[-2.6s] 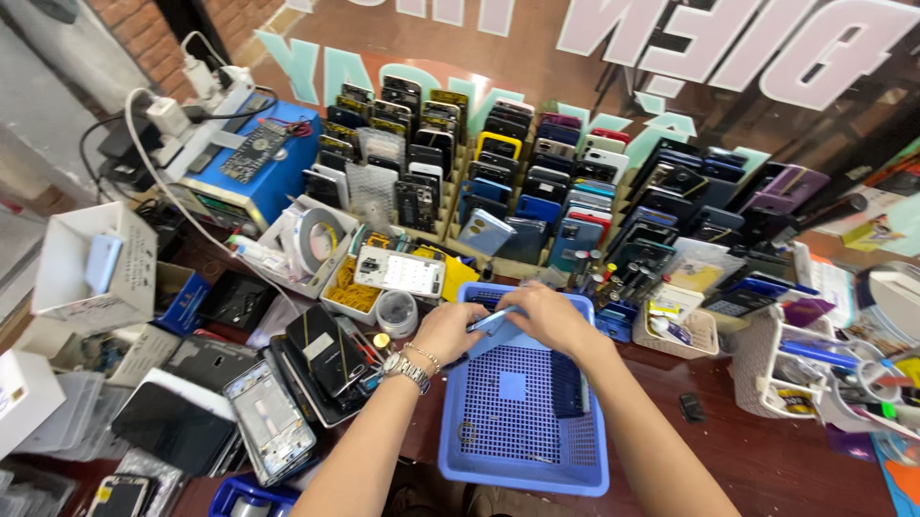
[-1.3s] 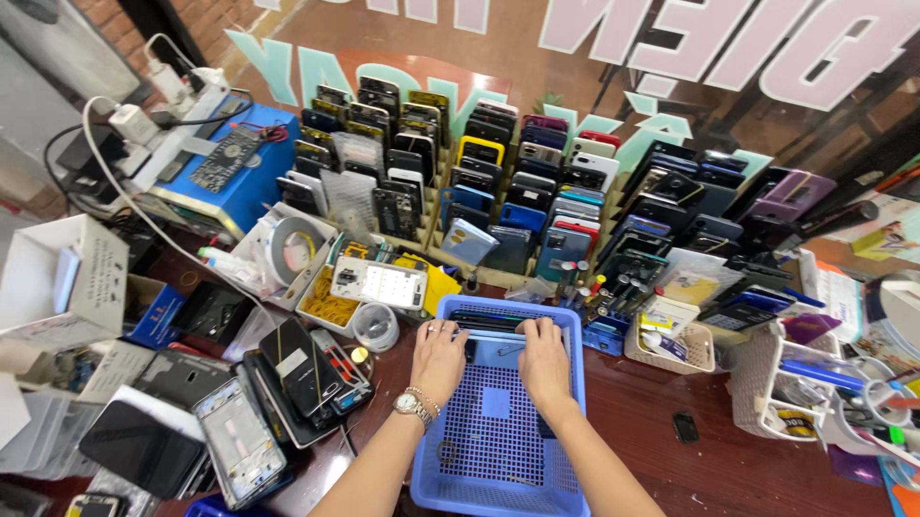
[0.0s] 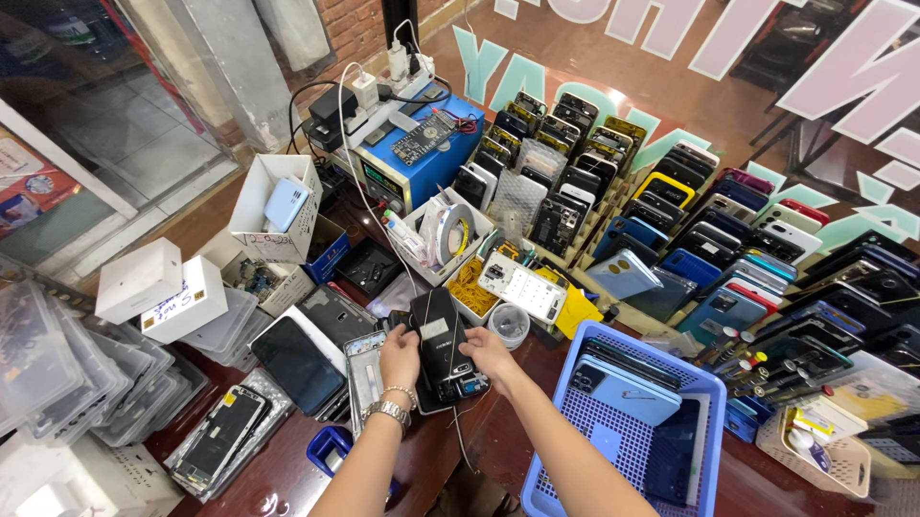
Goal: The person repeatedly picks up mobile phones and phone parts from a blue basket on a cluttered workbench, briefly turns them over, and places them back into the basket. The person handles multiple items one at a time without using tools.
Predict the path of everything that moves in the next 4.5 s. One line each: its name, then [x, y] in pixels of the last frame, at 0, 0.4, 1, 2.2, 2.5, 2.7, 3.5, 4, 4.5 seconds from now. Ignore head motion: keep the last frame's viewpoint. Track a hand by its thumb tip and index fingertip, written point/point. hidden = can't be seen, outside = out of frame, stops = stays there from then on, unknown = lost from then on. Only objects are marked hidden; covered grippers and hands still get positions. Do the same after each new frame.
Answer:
black phone back with sticker: [437, 335] [494, 321] [626, 398] [627, 399] [619, 393] stops
rubber band: [550, 473] [550, 473] [550, 473] hidden hidden [549, 461] [711, 485] stops
small white stick: hidden hidden hidden hidden hidden hidden hidden [666, 473] [713, 463]
left hand: [414, 333]/[404, 325] [481, 336]/[480, 323] [611, 393]/[611, 374] [597, 383]/[599, 377] [593, 384]/[594, 380] [598, 387]/[599, 383] outside/[604, 516] [657, 482]/[655, 486] [709, 462]/[710, 468]
right hand: [458, 346]/[455, 337] [517, 332]/[517, 296] [651, 399]/[645, 383] [562, 458]/[562, 445] [556, 459]/[555, 443] [556, 460]/[562, 452] [746, 487]/[753, 484] [738, 472]/[727, 461] [737, 458]/[725, 454]

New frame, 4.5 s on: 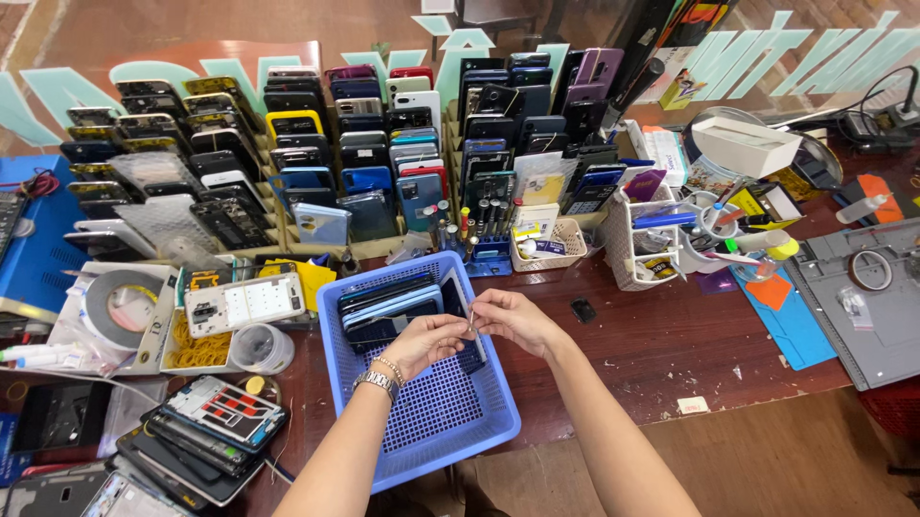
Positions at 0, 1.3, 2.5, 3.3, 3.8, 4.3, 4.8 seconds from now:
phone frame with red strips: [227, 412] [227, 412] [212, 405] [290, 363] [395, 321] [396, 322] [360, 333]
small white stick: [470, 322] [515, 318] stops
left hand: [464, 325]/[471, 327] [346, 308]/[353, 309] [194, 418]/[189, 415] [292, 353]/[294, 346] [380, 338]/[377, 323] [364, 332]/[367, 322] [292, 329]/[289, 323]
right hand: [479, 304]/[474, 308] [354, 302]/[352, 300] [242, 422]/[251, 408] [305, 292]/[291, 270] [425, 310]/[420, 304] [421, 315]/[415, 303] [366, 302]/[362, 284]

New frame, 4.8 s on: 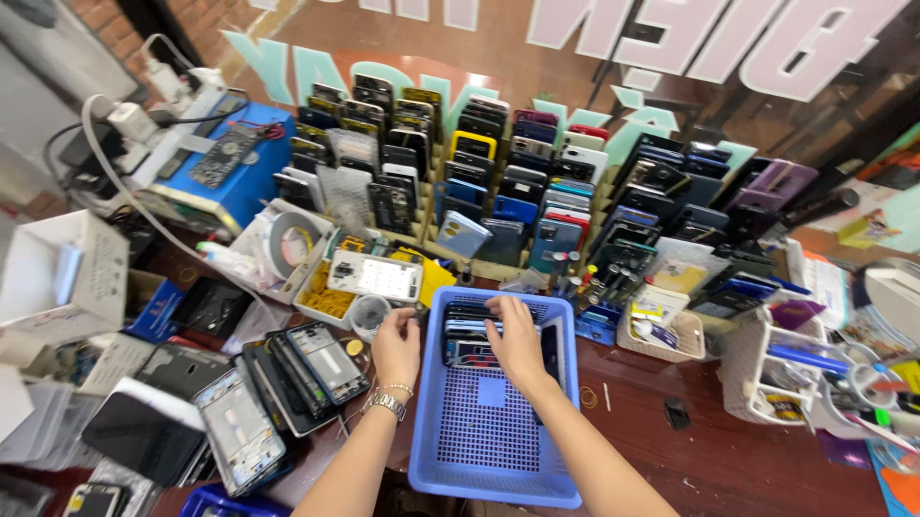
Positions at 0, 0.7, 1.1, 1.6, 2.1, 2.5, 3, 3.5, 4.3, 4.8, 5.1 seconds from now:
phone screen with blue-edged frame: [326, 362] [326, 362] [327, 356] [333, 342] [357, 315] [459, 329] [486, 347] stops
left hand: [413, 319]/[412, 312] [306, 364]/[308, 362] [306, 372]/[306, 364] [312, 350]/[307, 347] [330, 326]/[331, 314] [422, 326]/[424, 313] [439, 322]/[443, 315] [467, 359]/[462, 364] [467, 335]/[477, 344] [385, 310]/[398, 315] [314, 342]/[300, 336]
right hand: [486, 325]/[490, 308] [343, 368]/[344, 356] [329, 397]/[341, 376] [345, 360]/[349, 356] [392, 328]/[385, 325] [468, 315]/[462, 307] [492, 353]/[481, 341] [496, 356]/[488, 339] [498, 348]/[497, 330] [422, 320]/[425, 314] [345, 368]/[349, 355]

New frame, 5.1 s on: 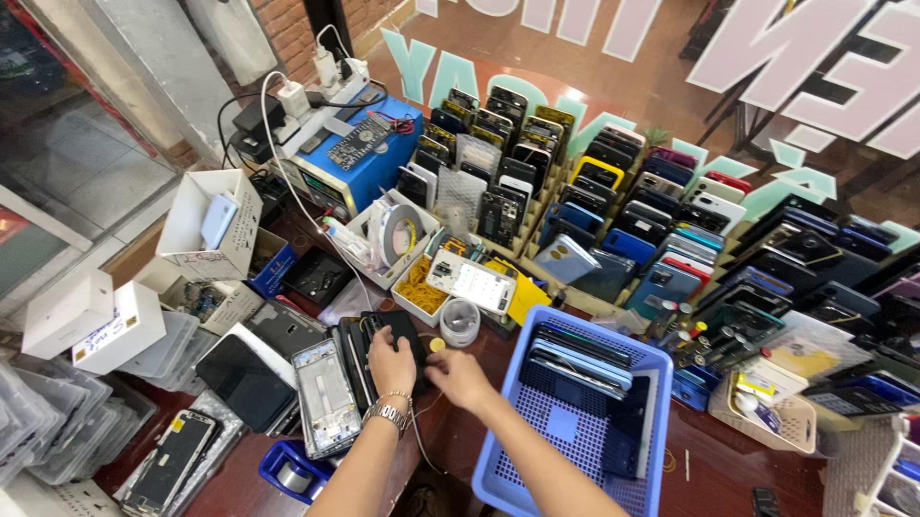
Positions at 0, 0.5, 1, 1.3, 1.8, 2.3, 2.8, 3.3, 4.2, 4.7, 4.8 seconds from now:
black phone screen: [401, 342] [407, 347] [406, 345] [402, 341] [427, 341] [503, 344] [605, 395] [585, 384] [576, 383] [569, 395] [569, 395]
left hand: [401, 337]/[388, 328] [385, 341]/[393, 341] [398, 344]/[389, 339] [410, 359]/[400, 357] [411, 345]/[416, 350] [487, 353]/[495, 341] [576, 387]/[588, 382] [548, 375]/[556, 370] [549, 360]/[551, 352] [409, 339]/[401, 329] [394, 344]/[385, 336]
right hand: [428, 369]/[433, 358] [402, 385]/[426, 372] [418, 380]/[427, 368] [413, 380]/[418, 369] [445, 346]/[443, 332] [526, 350]/[519, 339] [624, 386]/[616, 365] [613, 411]/[611, 404] [570, 368]/[580, 357] [449, 373]/[450, 363] [431, 380]/[431, 370]

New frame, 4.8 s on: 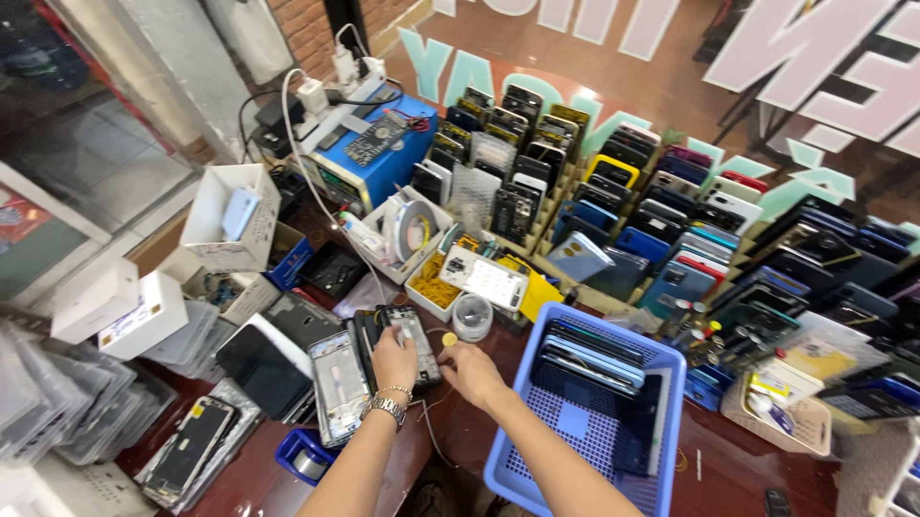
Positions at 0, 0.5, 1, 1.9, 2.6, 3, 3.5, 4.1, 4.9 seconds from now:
black phone screen with metal backing: [411, 342] [416, 343] [418, 345] [486, 343] [592, 403] [592, 380] [591, 383] [584, 387] [584, 387]
left hand: [406, 334]/[398, 326] [406, 341]/[402, 333] [402, 340]/[395, 338] [469, 326]/[474, 327] [559, 394]/[568, 384] [558, 372]/[560, 375] [563, 364]/[573, 358] [455, 319]/[453, 316] [398, 336]/[383, 329]
right hand: [443, 370]/[444, 360] [414, 386]/[425, 351] [441, 365]/[439, 344] [521, 336]/[526, 311] [633, 415]/[632, 406] [627, 408]/[629, 398] [624, 397]/[632, 382] [492, 348]/[497, 341] [420, 370]/[428, 358]

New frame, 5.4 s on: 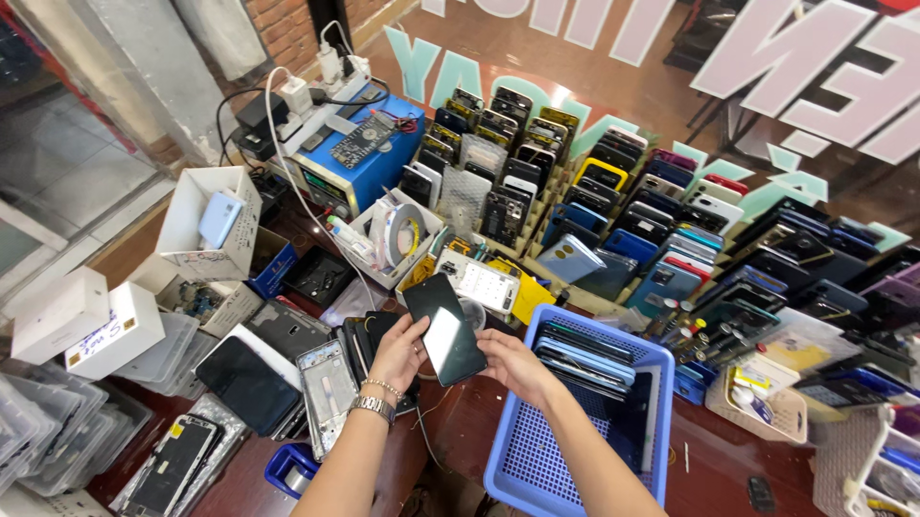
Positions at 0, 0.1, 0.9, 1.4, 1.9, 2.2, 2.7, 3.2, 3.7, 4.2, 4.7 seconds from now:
black phone screen with silver backing: [444, 329] [455, 328] [574, 384] [570, 385] [569, 384] [569, 384] [569, 384] [569, 384] [569, 384] [569, 384] hidden
black display panel with gray back: [382, 330] [382, 330] [382, 330] [382, 330] [382, 330] [382, 330] [383, 342] [395, 337] [413, 341] [441, 337] [527, 383]
left hand: [424, 320]/[429, 312] [436, 318]/[441, 311] [533, 344]/[535, 338] [545, 389]/[550, 384] [533, 358]/[536, 347] [433, 334]/[430, 326] [366, 318]/[356, 313] [358, 286]/[353, 290] [381, 302]/[379, 298] [442, 329]/[453, 323] [547, 360]/[553, 371]
right hand: [481, 342]/[471, 340] [491, 344]/[480, 340] [588, 399]/[580, 385] [589, 395]/[586, 383] [554, 364]/[560, 353] [470, 349]/[474, 339] [376, 367]/[398, 345] [396, 357]/[405, 333] [425, 345]/[426, 335] [461, 344]/[461, 328] [569, 357]/[563, 341]

